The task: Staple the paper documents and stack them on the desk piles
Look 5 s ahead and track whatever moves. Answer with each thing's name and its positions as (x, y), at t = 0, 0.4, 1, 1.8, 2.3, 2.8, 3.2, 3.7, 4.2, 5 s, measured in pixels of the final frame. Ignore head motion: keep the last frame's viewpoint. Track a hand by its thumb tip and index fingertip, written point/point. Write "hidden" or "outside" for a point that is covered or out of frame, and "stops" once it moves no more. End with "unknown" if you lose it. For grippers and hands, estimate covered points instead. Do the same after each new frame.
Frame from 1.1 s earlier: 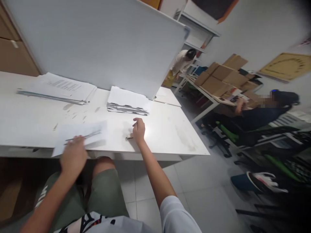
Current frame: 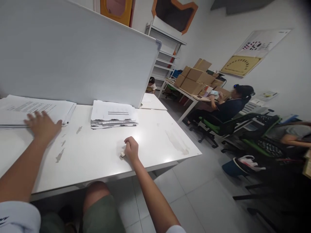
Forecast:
cream stapler: (123, 154) (125, 153) (127, 154) (128, 154) (127, 154) (126, 155) (127, 154) (129, 148) (128, 150) (124, 146)
document with text paragraphs: (35, 108) (35, 108) (35, 108) (35, 108) (42, 118) (37, 123) (62, 145) (102, 161) (102, 164) (104, 161)
left hand: (63, 119)/(47, 111) (49, 126)/(43, 123) (54, 130)/(50, 122) (61, 128)/(46, 121) (59, 130)/(57, 122) (58, 128)/(57, 124) (82, 152)/(88, 137) (127, 165)/(124, 152) (129, 173)/(127, 161) (113, 177)/(119, 159)
right hand: (128, 143)/(125, 143) (129, 143)/(126, 144) (131, 145)/(128, 146) (132, 145)/(128, 146) (132, 145)/(128, 146) (131, 145)/(127, 145) (131, 144)/(127, 145) (137, 142)/(133, 142) (134, 143)/(130, 145) (129, 141)/(129, 142)

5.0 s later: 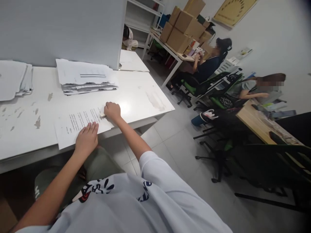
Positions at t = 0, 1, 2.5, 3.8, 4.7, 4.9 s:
cream stapler: (104, 113) (109, 120) (106, 120) (110, 116) (105, 115) (106, 118)
document with text paragraphs: (83, 123) (91, 76) (88, 77) stops
mostly blank white document: hidden hidden (55, 124) (91, 118) (80, 123) (64, 147)
left hand: (96, 136)/(99, 122) (81, 83)/(83, 75) (84, 126)/(82, 129) (109, 133)/(109, 126) (86, 142)/(92, 131) (62, 164)/(72, 148)
right hand: (106, 106)/(107, 108) (111, 106)/(113, 113) (112, 108)/(113, 114) (118, 104)/(115, 110) (103, 101)/(102, 95) (105, 111)/(102, 110)

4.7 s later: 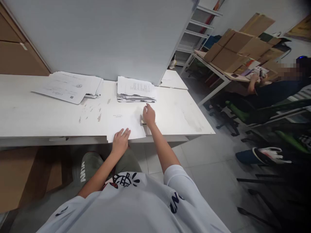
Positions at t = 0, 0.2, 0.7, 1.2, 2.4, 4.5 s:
mostly blank white document: (125, 122) (115, 137) (123, 140) (126, 129) hidden (139, 89)
lightly printed form with seal and QR code: (62, 88) (62, 88) (62, 88) (62, 88) (62, 88) (103, 129)
left hand: (126, 139)/(132, 131) (110, 150)/(119, 140) (116, 156)/(117, 145) (113, 132)/(100, 123) (111, 118)/(109, 110) (122, 144)/(123, 143)
right hand: (145, 108)/(145, 104) (148, 117)/(144, 116) (138, 143)/(138, 137) (144, 128)/(143, 128) unknown

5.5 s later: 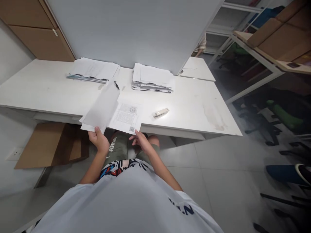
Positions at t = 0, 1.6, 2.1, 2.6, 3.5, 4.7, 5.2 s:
cream stapler: (161, 113) (161, 113) (161, 113) (161, 113) (161, 111) (159, 105) (158, 104)
lightly printed form with seal and QR code: (101, 109) (120, 123) (121, 121) (121, 122) (134, 123) (154, 25) (157, 64)
densely printed certificate with seal and QR code: (122, 116) hidden (117, 100) stops
right hand: (133, 130)/(130, 133) (143, 132)/(143, 132) (144, 126)/(144, 131) (145, 126)/(146, 130) (161, 119)/(155, 113) (158, 104)/(159, 104) (158, 103)/(159, 104)

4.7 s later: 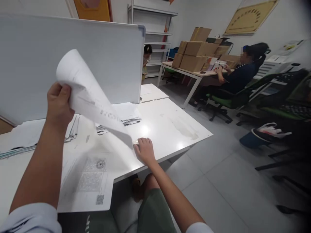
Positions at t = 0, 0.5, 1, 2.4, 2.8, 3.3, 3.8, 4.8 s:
cream stapler: (138, 142) (136, 142) (136, 140) (136, 140) (135, 141) (139, 140) (134, 144) (132, 147)
lightly printed form with seal and QR code: (90, 96) (118, 109) (115, 116) stops
densely printed certificate with seal and QR code: (83, 178) (83, 178) (83, 178) (83, 178) (83, 178) (83, 178) (83, 178) (87, 172)
left hand: (67, 87)/(68, 86) (101, 105)/(102, 108) unknown

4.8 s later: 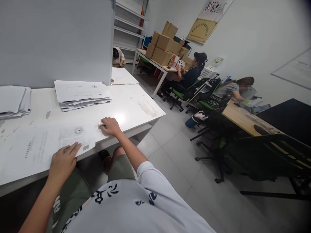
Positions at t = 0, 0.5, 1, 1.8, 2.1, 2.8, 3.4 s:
cream stapler: (102, 125) (102, 130) (104, 131) (107, 130) (108, 130) (107, 130) (104, 132)
densely printed certificate with seal and QR code: (51, 145) (63, 145) (50, 154) (63, 148) (61, 152) (73, 144) (75, 145)
left hand: (78, 157)/(84, 141) (90, 151)/(99, 141) (84, 155)/(92, 143) (88, 157)/(101, 145) (97, 152)/(104, 139) (104, 149)/(113, 140) (95, 157)/(106, 144)
right hand: (102, 126)/(102, 124) (100, 127)/(103, 129) (107, 125)/(107, 129) (109, 124)/(107, 127) (112, 122)/(109, 124) (112, 122)/(109, 123) (110, 125)/(105, 122)

